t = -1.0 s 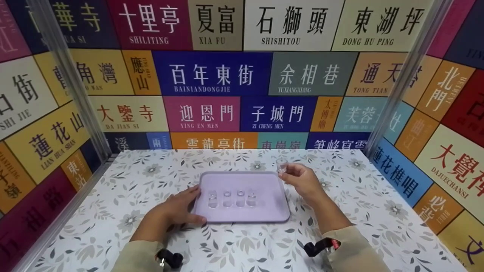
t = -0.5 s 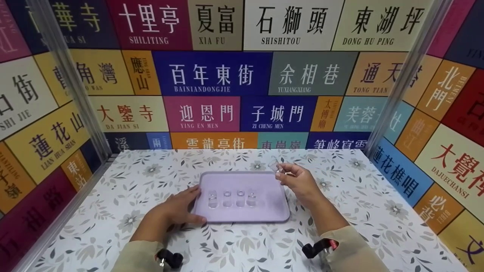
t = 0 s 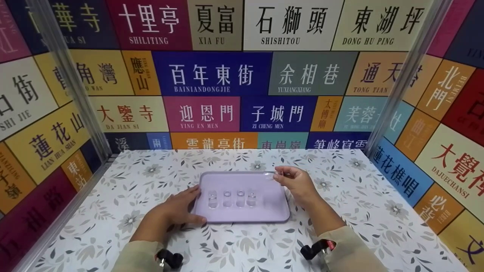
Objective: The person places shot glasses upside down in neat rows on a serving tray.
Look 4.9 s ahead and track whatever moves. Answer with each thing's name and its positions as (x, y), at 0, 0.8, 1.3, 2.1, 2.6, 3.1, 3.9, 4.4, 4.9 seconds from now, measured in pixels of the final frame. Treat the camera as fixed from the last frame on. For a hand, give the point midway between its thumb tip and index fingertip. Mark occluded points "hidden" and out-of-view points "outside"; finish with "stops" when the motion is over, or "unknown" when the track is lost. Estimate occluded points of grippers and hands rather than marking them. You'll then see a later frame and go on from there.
clear shot glass: (270, 176) (269, 183) (264, 196) stops
right hand: (279, 168) (273, 177) (268, 185) (280, 171) (292, 161) (296, 164) (291, 176) (291, 174) (287, 174)

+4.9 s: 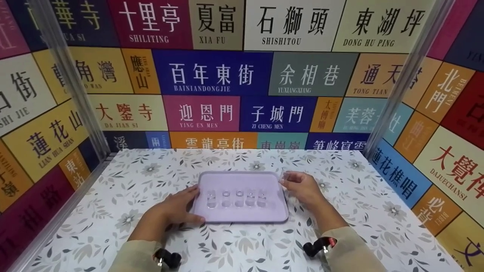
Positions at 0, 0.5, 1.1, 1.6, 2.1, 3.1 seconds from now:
clear shot glass: (284, 178) (278, 179) (276, 177) (277, 176) (280, 180) (274, 198)
right hand: (286, 174) (281, 177) (283, 175) (285, 173) (282, 176) (277, 189)

